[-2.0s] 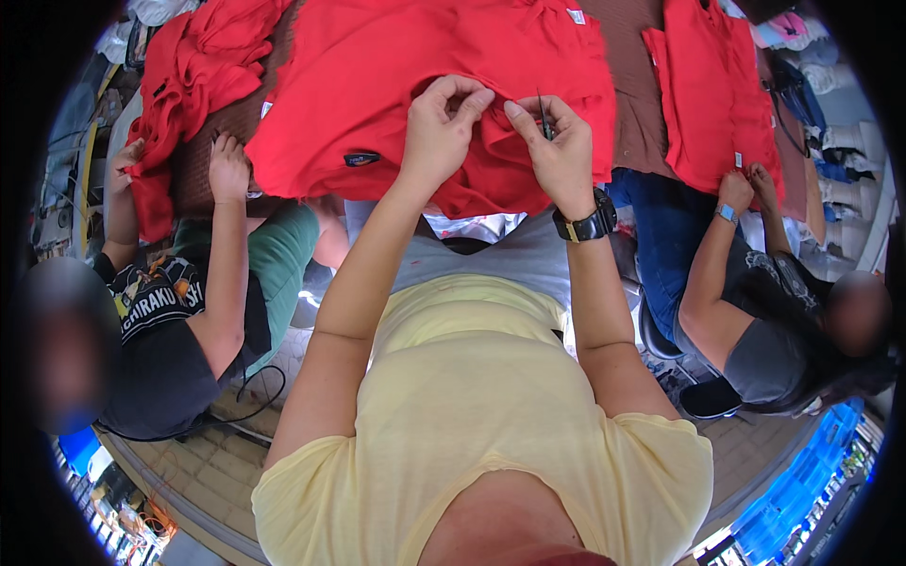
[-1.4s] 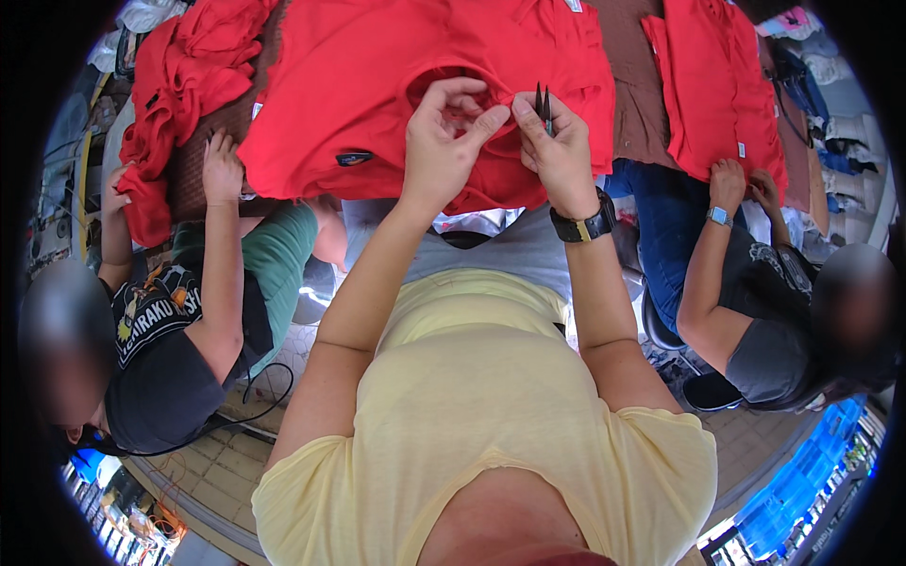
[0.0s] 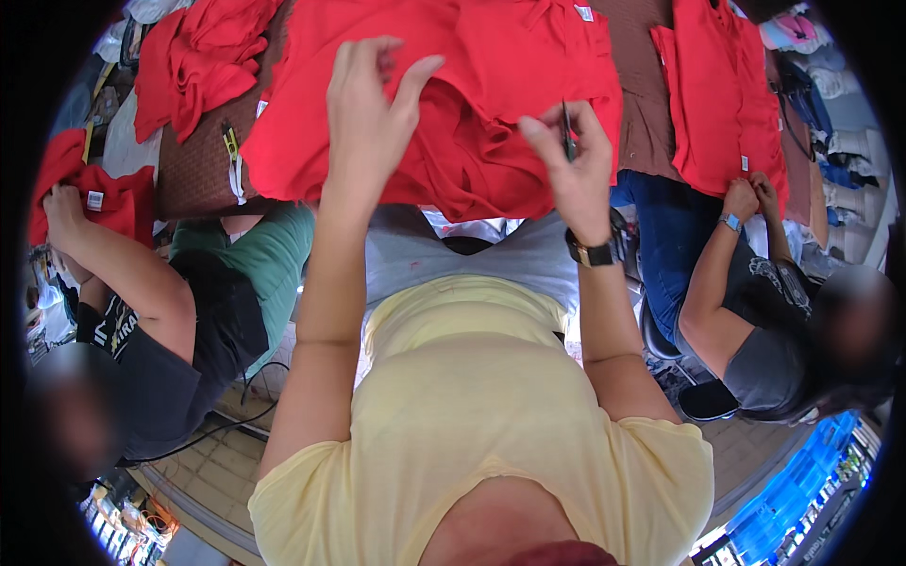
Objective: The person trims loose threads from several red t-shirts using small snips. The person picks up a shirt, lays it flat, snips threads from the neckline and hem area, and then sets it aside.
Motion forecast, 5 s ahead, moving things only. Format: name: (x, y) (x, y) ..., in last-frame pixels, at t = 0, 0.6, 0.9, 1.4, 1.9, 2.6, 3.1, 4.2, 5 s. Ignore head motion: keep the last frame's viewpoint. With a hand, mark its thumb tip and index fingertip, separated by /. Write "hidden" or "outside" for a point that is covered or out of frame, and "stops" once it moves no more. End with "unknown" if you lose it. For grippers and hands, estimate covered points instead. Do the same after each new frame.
small black thread snips: (569, 136) (536, 131) (566, 129) (579, 127) (558, 124) (557, 136) (582, 95) (524, 172) (584, 115)
red t-shirt: (439, 110) (441, 102) (447, 101) (440, 108) (438, 109) (446, 106) (451, 104) (426, 114) (422, 125)
left hand: (440, 82)/(414, 70) (438, 45)/(432, 36) (444, 181)/(444, 175) (479, 274)/(483, 239) (484, 109)/(502, 85) (438, 92)/(459, 81) (465, 59)/(472, 59) (336, 112)/(354, 96) (316, 256)/(323, 256)
right hand: (524, 123)/(544, 123) (494, 131)/(509, 130) (521, 125)/(539, 127) (530, 124)/(550, 116) (518, 120)/(534, 108) (530, 123)/(528, 108) (541, 83)/(541, 79) (486, 186)/(508, 161) (540, 108)/(552, 98)

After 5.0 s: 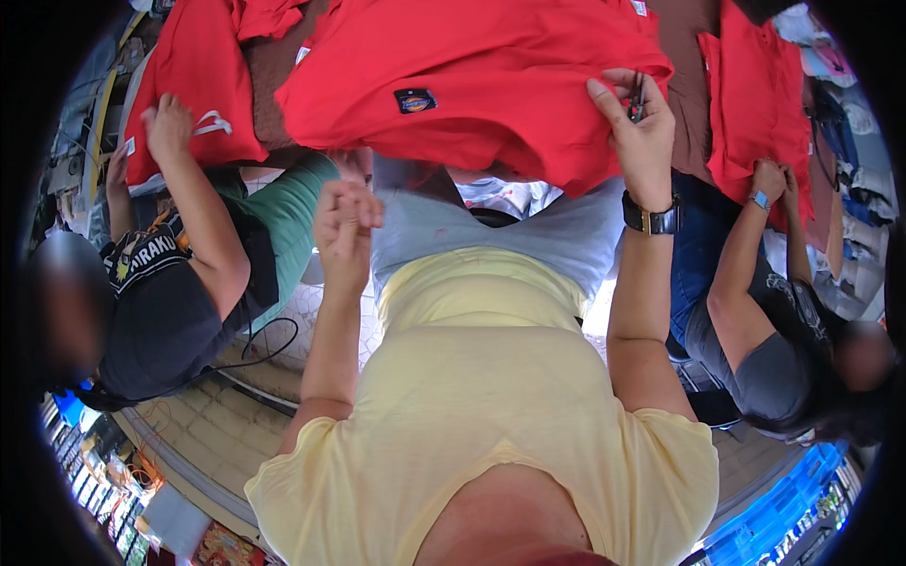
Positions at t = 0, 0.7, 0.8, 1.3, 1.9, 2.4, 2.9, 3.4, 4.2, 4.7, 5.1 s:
small black thread snips: (636, 99) (387, 69) (440, 8) outside (673, 121) (720, 94) (768, 94) (721, 45) (703, 34) outside outside
red t-shirt: (474, 85) (473, 62) (475, 63) (492, 63) (536, 72) (572, 68) (564, 38) (517, 25) (508, 11) (474, 8) outside
left hand: (347, 197)/(354, 199) (180, 168)/(189, 157) (195, 187)/(207, 180) (386, 346)/(382, 348) (393, 193)/(388, 180) (572, 68)/(587, 20) outside outside outside outside outside
right hand: (595, 85)/(606, 79) (388, 78)/(393, 53) (421, 19)/(432, 3) outside (617, 103)/(639, 114) (683, 58)/(684, 62) (739, 47)/(737, 50) (684, 16)/(701, 24) outside outside outside

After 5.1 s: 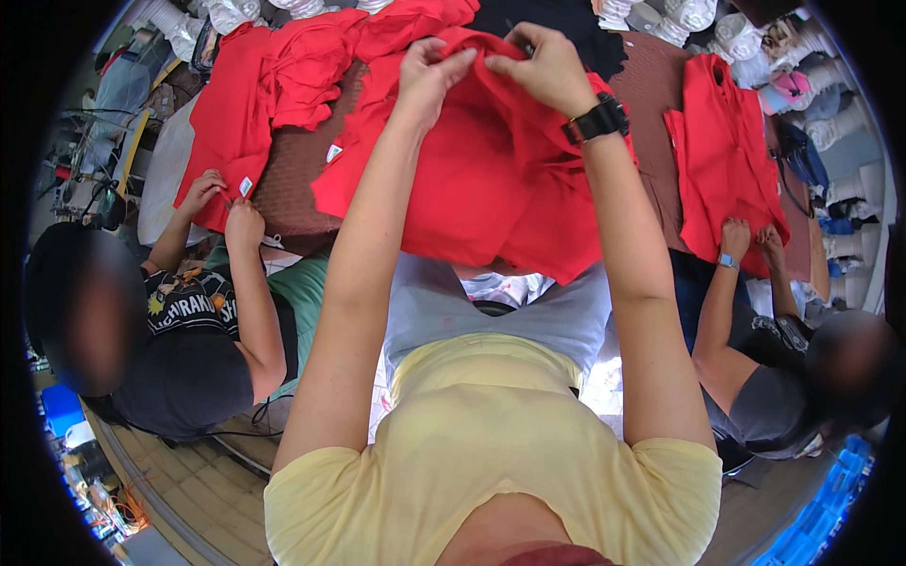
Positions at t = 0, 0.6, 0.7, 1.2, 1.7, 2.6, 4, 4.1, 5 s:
small black thread snips: (521, 41) (638, 127) (629, 167) (566, 196) (561, 202) (536, 237) (531, 232) (533, 215) (562, 210)
red t-shirt: (488, 99) (499, 141) (496, 146) (497, 155) (494, 158) (495, 164) (487, 158) stops
left hand: (462, 51)/(444, 40) (430, 164)/(469, 134) (458, 204)/(477, 183) (508, 191)/(504, 162) (506, 183)/(504, 174) (499, 200)/(497, 199) (490, 197)/(487, 193) (484, 201)/(483, 198) (506, 203)/(504, 188)
right hand: (487, 60)/(498, 49) (616, 117)/(626, 103) (602, 159)/(613, 146) (539, 184)/(536, 187) (524, 190)/(542, 189) (540, 200)/(521, 241) (507, 198)/(510, 235) (513, 201)/(517, 233) (530, 205)/(530, 208)

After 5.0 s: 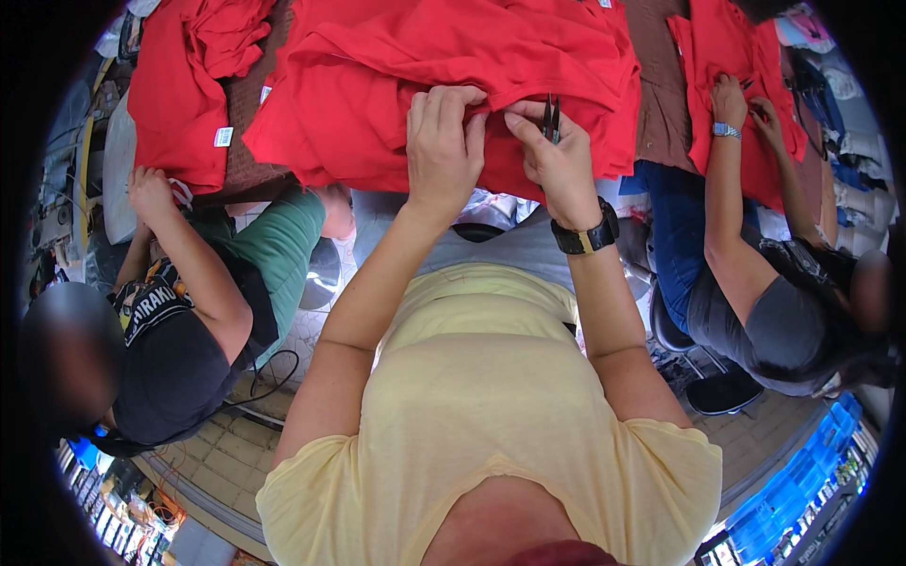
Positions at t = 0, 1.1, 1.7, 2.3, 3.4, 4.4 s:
small black thread snips: (551, 120) (555, 112) (549, 113) (508, 154) (550, 125) (515, 175)
red t-shirt: (453, 68) (457, 87) (459, 84) (466, 91) (464, 91) (471, 100)
left hand: (480, 115)/(476, 97) (493, 115)/(485, 80) (481, 114)/(478, 108) (480, 126)/(483, 124) (492, 130)/(488, 119) (502, 151)/(501, 149)
right hand: (511, 115)/(510, 119) (518, 102)/(521, 101) (514, 103)/(515, 103) (510, 140)/(500, 176) (526, 126)/(530, 105) (522, 154)/(506, 189)

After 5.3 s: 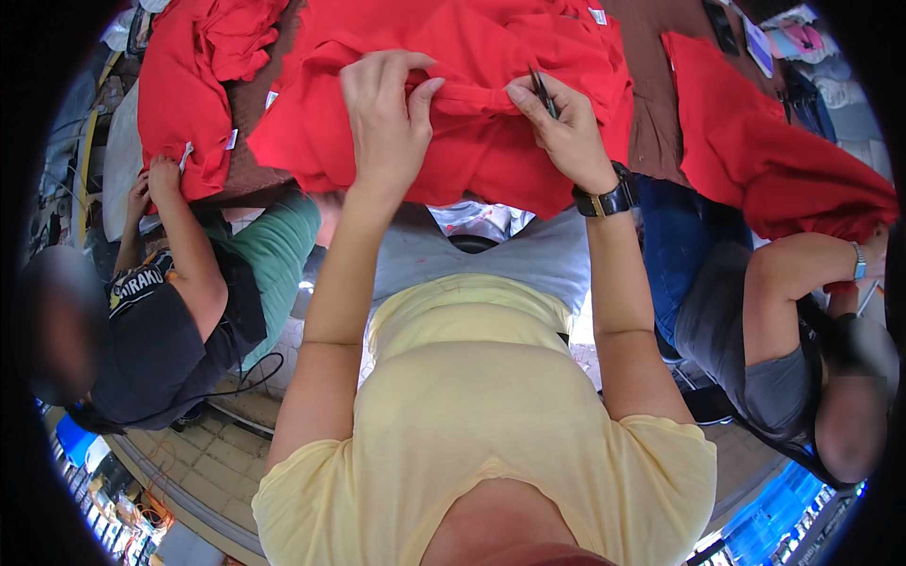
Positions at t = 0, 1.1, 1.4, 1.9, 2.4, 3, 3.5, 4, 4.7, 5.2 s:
small black thread snips: (544, 96) (545, 98) (559, 95) (494, 124) (555, 111) (553, 99) (622, 105) (630, 167) outside (568, 46)
red t-shirt: (460, 82) (461, 70) (461, 68) (461, 69) (449, 67) (413, 41) (451, 79) (431, 139) outside outside
left hand: (435, 78)/(433, 73) (475, 94)/(472, 96) (477, 99)/(473, 99) (477, 105)/(472, 104) (451, 120)/(445, 97) (278, 64)/(277, 26) (426, 116)/(420, 80) (197, 119)/(190, 124) outside (262, 74)/(242, 62)
right hand: (513, 93)/(508, 97) (519, 90)/(508, 94) (530, 93)/(519, 97) (504, 113)/(488, 151) (532, 115)/(531, 120) (507, 94)/(520, 65) (582, 94)/(603, 96) (580, 159)/(595, 145) outside (509, 55)/(530, 43)

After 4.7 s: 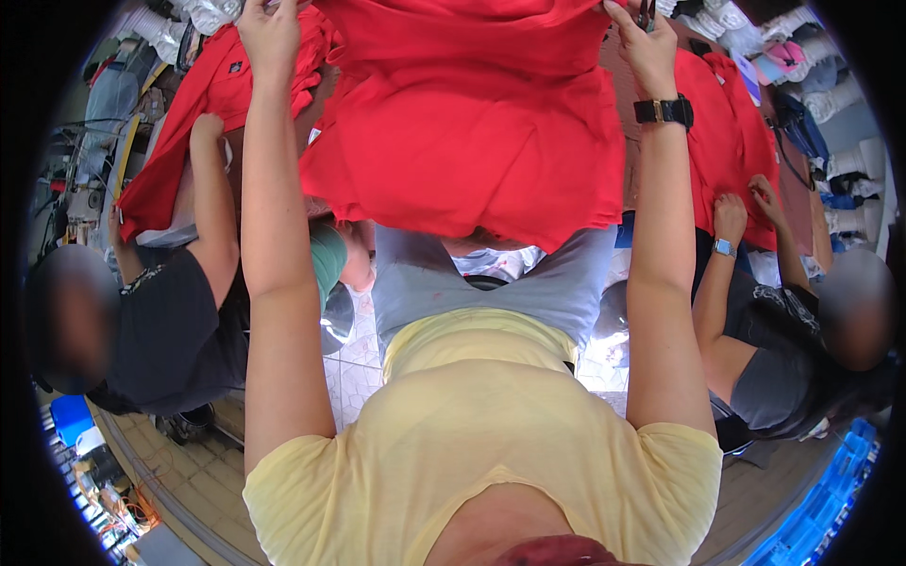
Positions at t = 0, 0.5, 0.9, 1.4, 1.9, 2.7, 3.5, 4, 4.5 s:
small black thread snips: (646, 16) (572, 100) (481, 223) (488, 224) (472, 245) (458, 219) (619, 80) (647, 122) (525, 150)
red t-shirt: (467, 31) (431, 48) stops
red t-shirt: (467, 156) (467, 156) (455, 157) (452, 158) (444, 160) (454, 152) (457, 130) (469, 146) (464, 148)
left hand: outside (316, 107)/(299, 94) (395, 193)/(381, 168) (380, 288)/(376, 285) (431, 214)/(434, 198) (417, 215)/(400, 178) (358, 183)/(349, 169) (348, 207)/(364, 182) (440, 166)/(446, 144)
right hand: (606, 14)/(617, 11) (525, 109)/(542, 99) (452, 235)/(472, 205) (471, 233)/(475, 211) (460, 241)/(459, 229) (453, 221)/(443, 195) (590, 62)/(597, 57) (618, 124)/(619, 109) (501, 165)/(505, 144)

